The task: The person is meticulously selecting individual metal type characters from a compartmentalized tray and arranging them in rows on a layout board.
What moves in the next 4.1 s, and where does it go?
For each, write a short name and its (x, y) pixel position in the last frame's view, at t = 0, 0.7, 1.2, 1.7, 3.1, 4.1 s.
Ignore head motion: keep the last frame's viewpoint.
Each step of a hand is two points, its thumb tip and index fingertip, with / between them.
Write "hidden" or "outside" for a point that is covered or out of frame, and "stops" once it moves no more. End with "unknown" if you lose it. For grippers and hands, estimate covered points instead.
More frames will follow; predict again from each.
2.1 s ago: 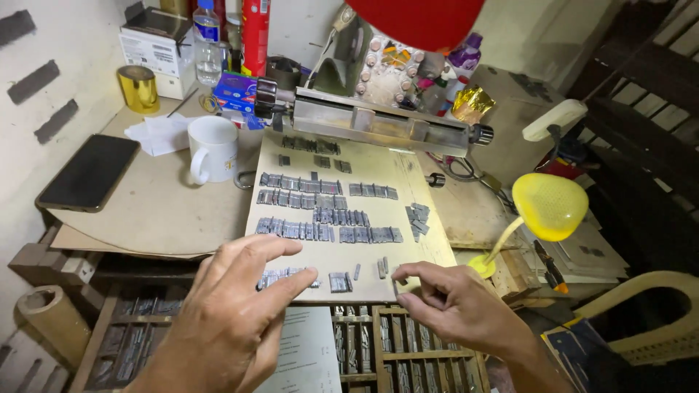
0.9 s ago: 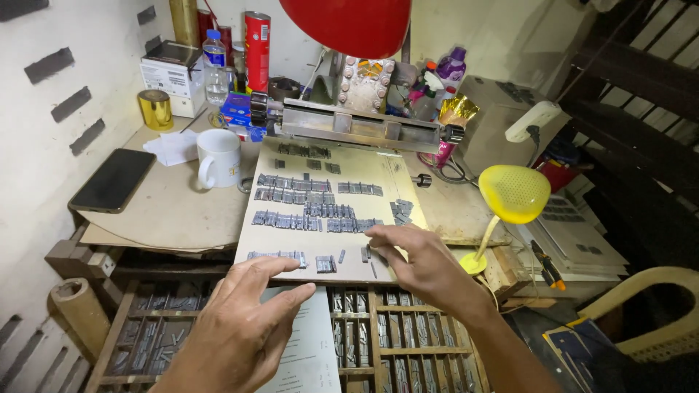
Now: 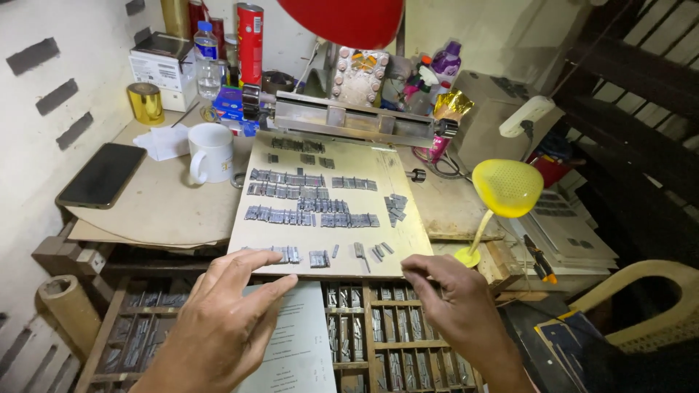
left hand: (274, 307)/(290, 279) (317, 305)/(328, 281) (379, 350)/(380, 330) (373, 354)/(372, 334) (332, 266)/(340, 270) (347, 253)/(373, 220)
right hand: (410, 283)/(404, 259) (393, 256)/(390, 235) (384, 340)/(384, 327) (373, 341)/(377, 331) (376, 281)/(375, 275) (419, 269)/(421, 260)

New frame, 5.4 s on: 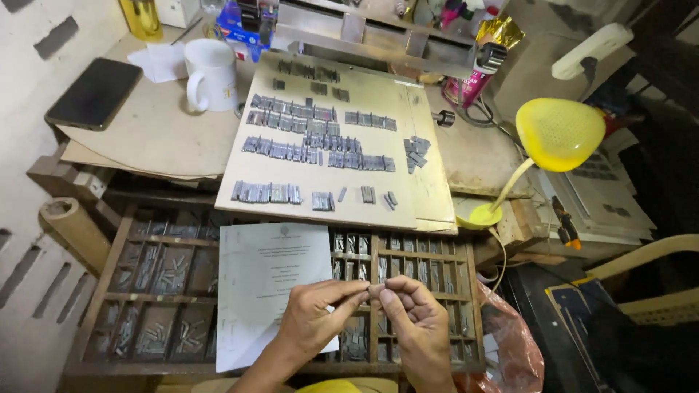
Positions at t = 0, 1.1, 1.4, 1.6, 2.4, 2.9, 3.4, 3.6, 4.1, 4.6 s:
small bunch of metal type: (366, 290) hidden hidden hidden hidden (301, 322) (309, 330) (324, 340) (334, 347) (334, 354)
gray metal type piece: (342, 194) (342, 194) (342, 194) (342, 194) (342, 194) (342, 194) (351, 297) (354, 332) (344, 346) hidden
slim dark metal type piece: (375, 289) (395, 206) (401, 183) stops
left hand: (365, 299)/(370, 283) (361, 314)/(358, 287) (334, 326)/(337, 315) (327, 326)/(329, 313) (359, 335)/(345, 277) (310, 329)/(313, 324) (315, 341)/(318, 321) (329, 349)/(332, 329) (337, 358)/(342, 337) (335, 363)/(342, 342)
right hand: (383, 294)/(380, 283) (428, 241)/(431, 235) (413, 193)/(414, 182) (380, 210)/(382, 204) (344, 306)/(356, 315) (341, 248)/(357, 200) (372, 291)/(371, 277) (360, 337)/(360, 325) (351, 356)/(347, 341) (347, 362)/(341, 347)

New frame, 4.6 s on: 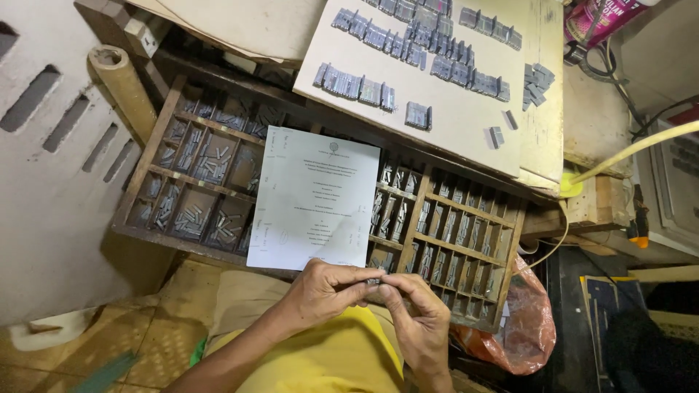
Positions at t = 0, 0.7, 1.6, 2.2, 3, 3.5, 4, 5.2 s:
small bunch of metal type: (372, 282) (374, 287) (369, 284) (364, 281) (367, 281) (360, 272) (353, 262) (393, 261)
gray metal type piece: hidden hidden (523, 254) (523, 189) (523, 198) (510, 193) (497, 156) (505, 165)
left hand: (372, 290)/(383, 272) (374, 296)/(383, 276) (376, 296)/(384, 280) (369, 294)/(378, 273) (372, 292)/(380, 271) (366, 283)/(375, 264) (359, 273)/(367, 253) (399, 271)/(404, 253)
right hand: (384, 292)/(380, 277) (380, 297)/(380, 275) (531, 263)/(541, 255) (527, 206)/(540, 198) (526, 216)/(539, 207) (510, 217)/(523, 202) (496, 178)/(509, 163) (411, 277)/(416, 256)

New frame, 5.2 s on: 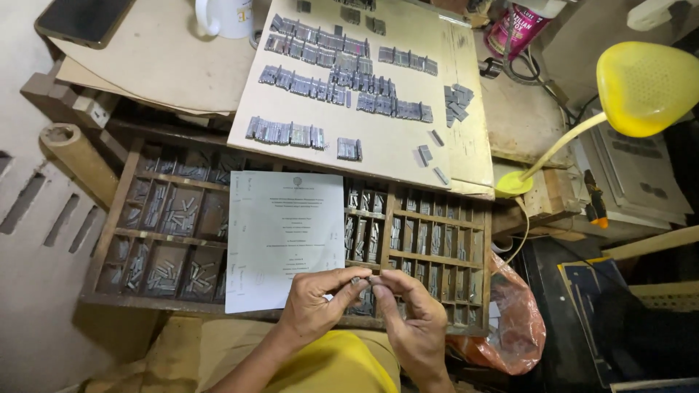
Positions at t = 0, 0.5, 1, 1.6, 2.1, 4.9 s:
left hand: (365, 290)/(369, 271) (364, 291)/(368, 274) (361, 292)/(367, 276) (365, 299)/(370, 281) (363, 304)/(372, 284) (359, 297)/(368, 282)
right hand: (379, 293)/(381, 273) (375, 293)/(378, 271) (371, 294)/(368, 280) (385, 299)/(381, 287) (376, 298)/(371, 288) (358, 294)/(346, 286)

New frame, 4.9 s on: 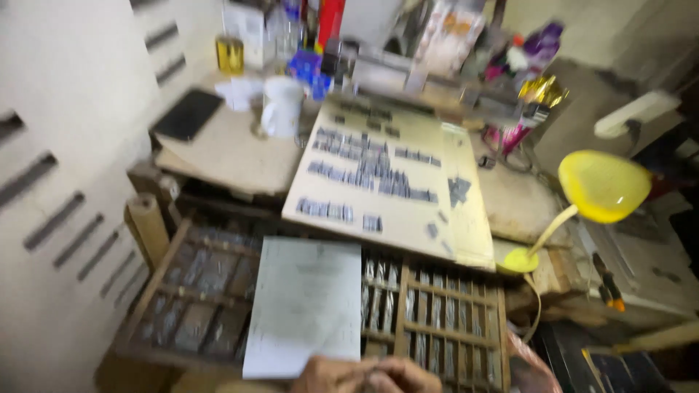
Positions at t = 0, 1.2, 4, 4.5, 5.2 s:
small bunch of metal type: hidden (369, 381) hidden hidden (348, 367)
left hand: (375, 376)/(383, 360) (370, 391)/(379, 370) unknown
right hand: (375, 371)/(363, 362) (379, 392)/(378, 374) (448, 233)/(452, 219) (463, 209)/(464, 206) (398, 232)/(396, 229)

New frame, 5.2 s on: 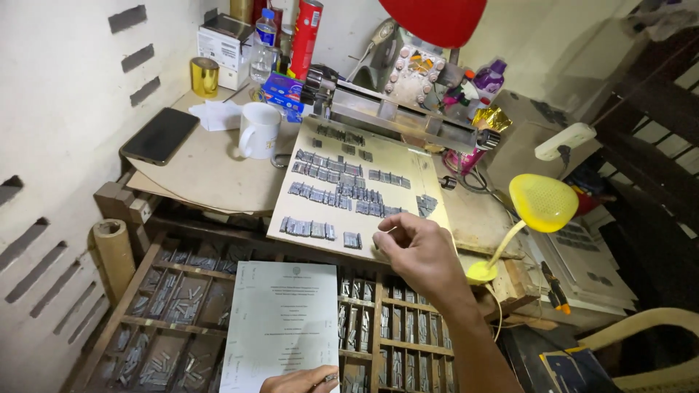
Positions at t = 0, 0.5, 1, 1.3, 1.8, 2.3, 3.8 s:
small bunch of metal type: (330, 378) (322, 368) (339, 353) (332, 364) (324, 379) (317, 391) (286, 267)
left hand: (336, 379)/(339, 375) (329, 377)/(331, 360) (340, 361)/(343, 340) outside/(355, 358) unknown
right hand: (376, 239)/(374, 238) (366, 233)/(363, 240) (355, 336)/(347, 332) (353, 367)/(349, 366) (350, 376)/(341, 378) (365, 251)/(358, 224) (325, 243)/(322, 218)

